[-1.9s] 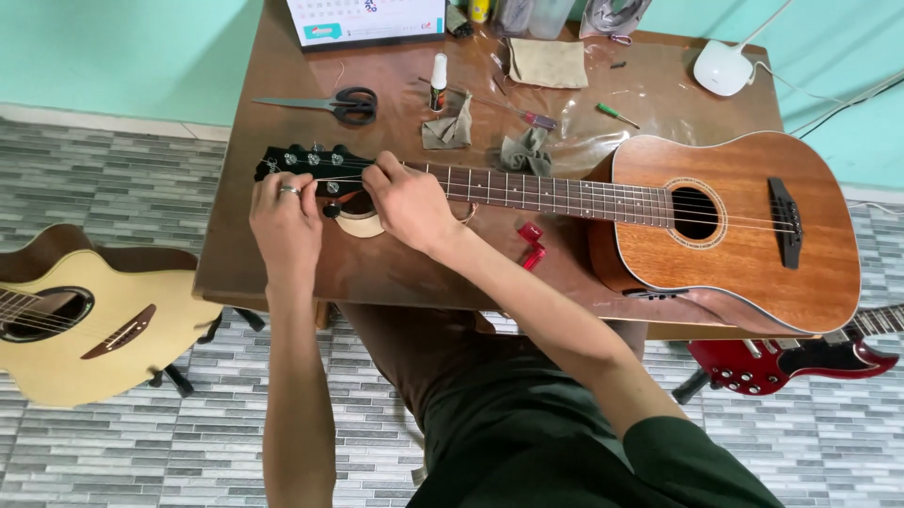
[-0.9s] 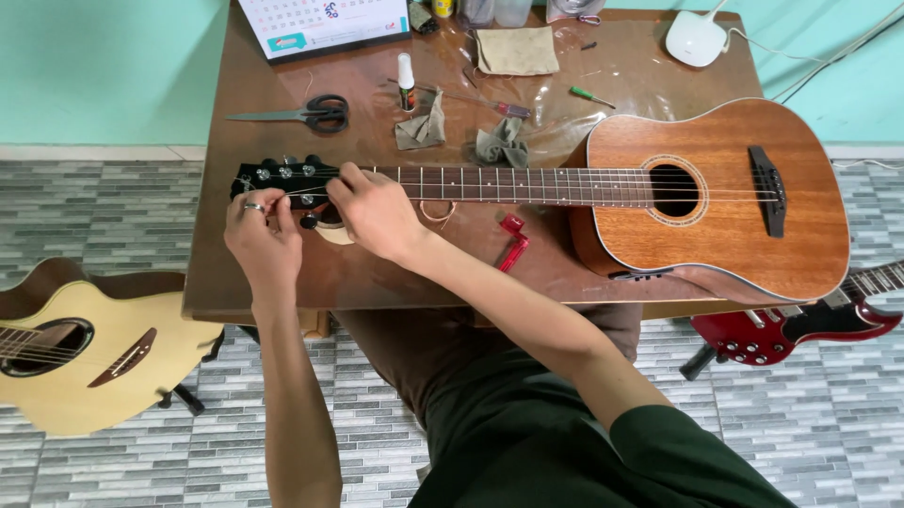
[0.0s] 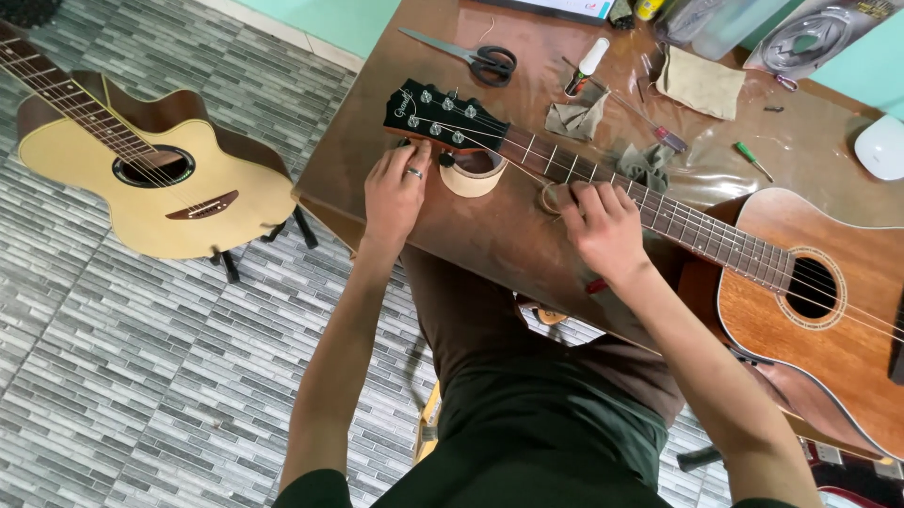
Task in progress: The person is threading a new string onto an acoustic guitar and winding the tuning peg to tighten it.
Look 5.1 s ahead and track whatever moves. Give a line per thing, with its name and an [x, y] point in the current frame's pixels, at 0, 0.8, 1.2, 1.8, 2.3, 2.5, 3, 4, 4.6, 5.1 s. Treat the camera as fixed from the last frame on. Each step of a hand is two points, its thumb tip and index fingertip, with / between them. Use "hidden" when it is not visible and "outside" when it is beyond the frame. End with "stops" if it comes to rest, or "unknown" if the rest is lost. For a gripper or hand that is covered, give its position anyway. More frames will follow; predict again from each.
long bronze guitar string: [664, 236] [675, 233] [667, 232] [654, 218] [684, 239] [673, 237] [664, 231] stops
left hand: [430, 158]/[428, 143] [430, 153]/[425, 147] [424, 149]/[422, 140] [432, 150]/[433, 154] [426, 151]/[437, 172] [421, 151]/[419, 147] [425, 151]/[424, 152] [424, 155]/[422, 166] [419, 152]/[427, 160] [422, 152]/[430, 168]
right hand: [572, 201]/[567, 203] [545, 169]/[545, 174] [525, 153]/[513, 154] [532, 173]/[519, 151] [525, 165]/[512, 154] [522, 170]/[509, 152] stops

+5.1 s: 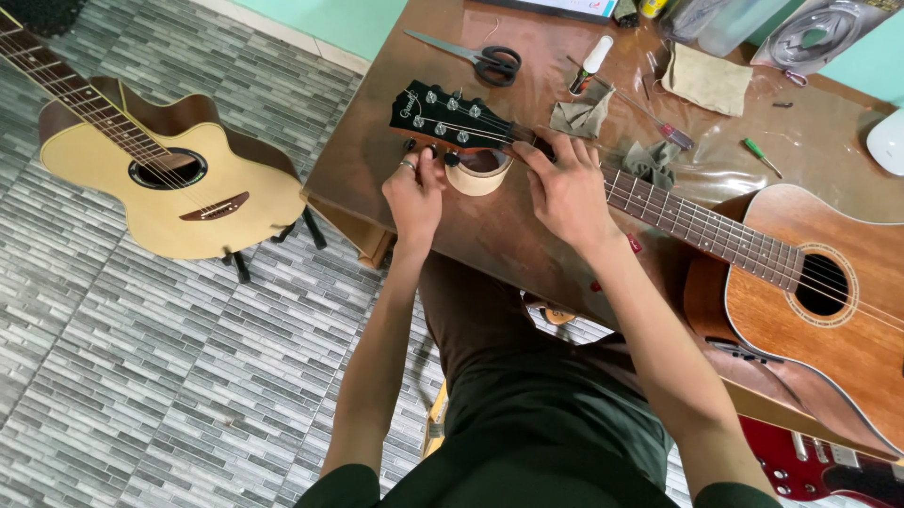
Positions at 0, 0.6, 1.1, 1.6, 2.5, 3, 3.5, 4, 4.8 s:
long bronze guitar string: [671, 227] [672, 227] [675, 230] [662, 231] [656, 225] [654, 225] [662, 255] [679, 356] [686, 385]
left hand: [429, 151]/[437, 166] [435, 157]/[432, 168] [462, 107]/[458, 105] [448, 102]/[449, 112] [434, 132]/[440, 124] [440, 133]/[439, 129] [438, 144]/[435, 135] [449, 265]/[447, 268] [463, 297]/[462, 299]
right hand: [531, 172]/[516, 147] [532, 172]/[518, 148] [531, 172]/[519, 148] [468, 109]/[457, 108] [463, 122]/[461, 129] [456, 126]/[452, 130] [453, 143]/[444, 141] [480, 278]/[476, 281] [483, 311]/[473, 306]

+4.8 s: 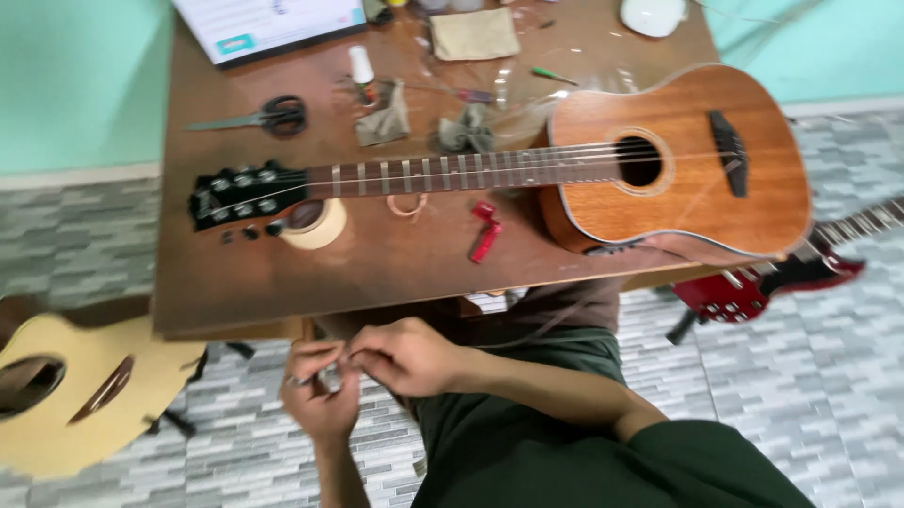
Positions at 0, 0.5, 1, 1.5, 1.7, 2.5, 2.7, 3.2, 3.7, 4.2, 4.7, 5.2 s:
long bronze guitar string: [565, 313] [534, 232] [535, 241] [493, 196] [501, 182] [506, 187] [504, 187] [508, 186] [500, 181] [503, 182] [499, 181] [524, 225]
left hand: [344, 351]/[341, 355] [306, 386]/[293, 371] [286, 351]/[296, 335] [253, 207]/[267, 214] [254, 187]/[266, 186] [256, 194]/[258, 213] [255, 196]/[251, 214] [255, 199]/[255, 214] [252, 198]/[254, 211] [251, 195]/[256, 217] [258, 201]/[260, 214] [276, 227]/[278, 239]
right hand: [358, 358]/[348, 358] [409, 317]/[395, 310] [403, 342]/[394, 316] [733, 137]/[733, 139] [744, 145]/[738, 147] [742, 147]/[736, 146] [741, 146]/[735, 145] [746, 147]/[740, 146] [743, 150]/[739, 146] [742, 152]/[738, 145] [743, 153]/[740, 145] [408, 230]/[406, 206]

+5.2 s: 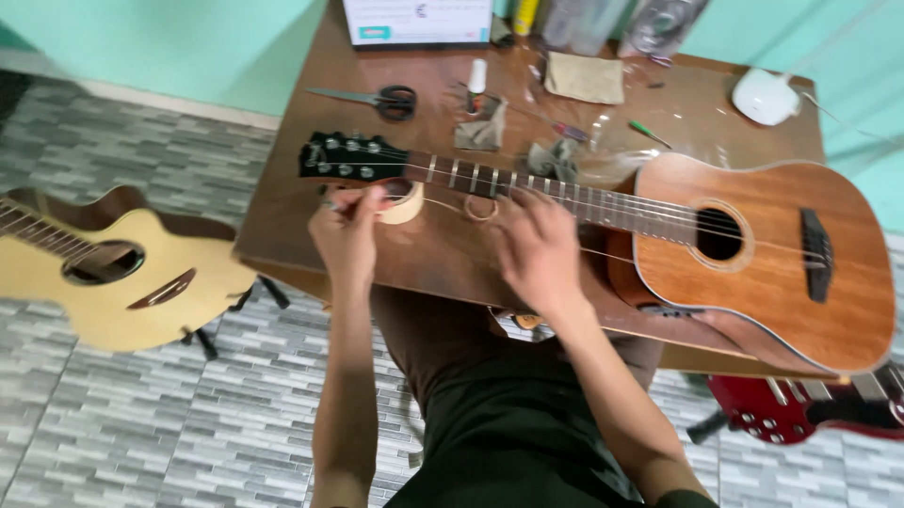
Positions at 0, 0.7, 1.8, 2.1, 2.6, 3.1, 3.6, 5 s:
long bronze guitar string: [600, 253] [686, 272] [781, 357] [771, 360] [755, 362] [749, 357] [741, 354] [739, 353]
short bent string offcut: hidden hidden [587, 339] [581, 332] [576, 328] [574, 328] [571, 326] [567, 321]
left hand: [379, 187]/[377, 198] [385, 55]/[378, 55] [595, 369]/[598, 362] [611, 364]/[604, 321] [583, 337]/[586, 330] [580, 338]/[584, 331] [574, 330]/[580, 328] [575, 324]/[575, 322]
right hand: [492, 225]/[498, 202] [497, 243]/[488, 247] [628, 353]/[621, 348] [612, 346]/[608, 344] [597, 339]/[593, 326] [587, 337]/[583, 322] [580, 330]/[577, 319] [576, 329]/[578, 312]

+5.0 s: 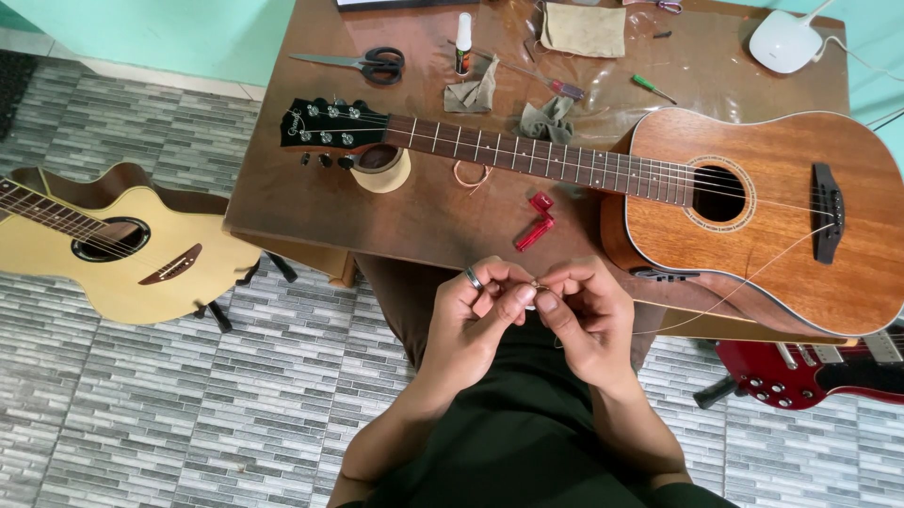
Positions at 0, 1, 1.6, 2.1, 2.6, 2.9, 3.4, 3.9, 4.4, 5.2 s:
long bronze guitar string: [699, 315] [708, 297] [745, 297] [743, 292] [707, 309] [712, 308] [725, 324] [722, 325] [735, 328] [733, 324]
short bent string offcut: [537, 286] [462, 201] stops
left hand: [533, 288]/[535, 286] [553, 288]/[553, 268] [566, 286]/[565, 288] [565, 289]/[567, 291] [556, 303]/[561, 290] [547, 298]/[550, 290] [553, 296]/[552, 290] [555, 289]/[551, 288] [551, 290]/[549, 289] [555, 294]/[557, 282]
right hand: [540, 294]/[543, 277] [562, 268]/[561, 264] [589, 283]/[585, 279] [585, 278]/[586, 280] [571, 286]/[570, 284] [557, 292]/[557, 295] [563, 290]/[555, 289] stops

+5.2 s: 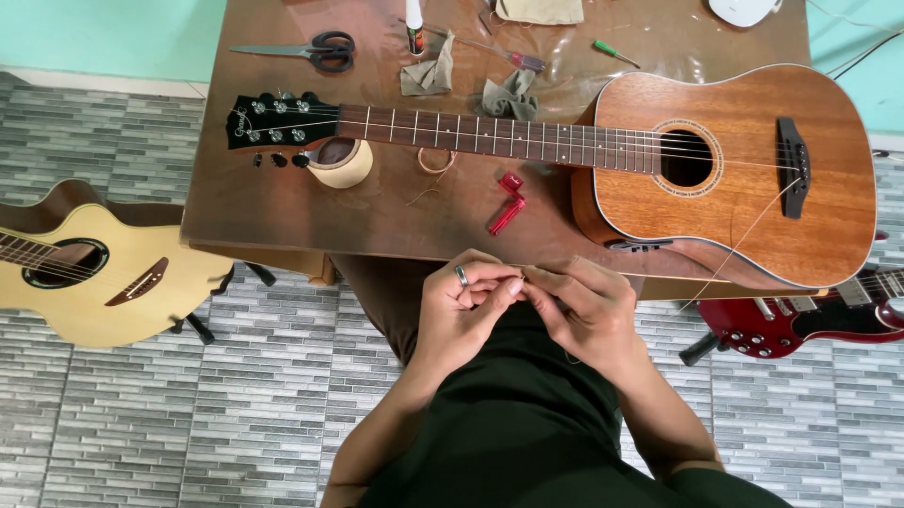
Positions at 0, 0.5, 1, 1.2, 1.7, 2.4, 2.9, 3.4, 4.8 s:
long bronze guitar string: [696, 298] [698, 300] [700, 298] [711, 304] [706, 305] [693, 292] [683, 284] [691, 301] [657, 290]
left hand: [520, 283]/[522, 270] [520, 284]/[519, 277] [515, 277]/[513, 277] [513, 275]/[506, 277] [510, 271]/[509, 270] [513, 275]/[519, 269] [519, 280]/[525, 269] [521, 280]/[516, 273] [512, 294]/[514, 295]
right hand: [523, 279]/[519, 273] [523, 287]/[532, 268] [509, 281]/[510, 273] [515, 277]/[506, 265] [517, 271]/[514, 268] [523, 270]/[522, 273] [526, 273]/[527, 276] [526, 273]/[516, 268] outside

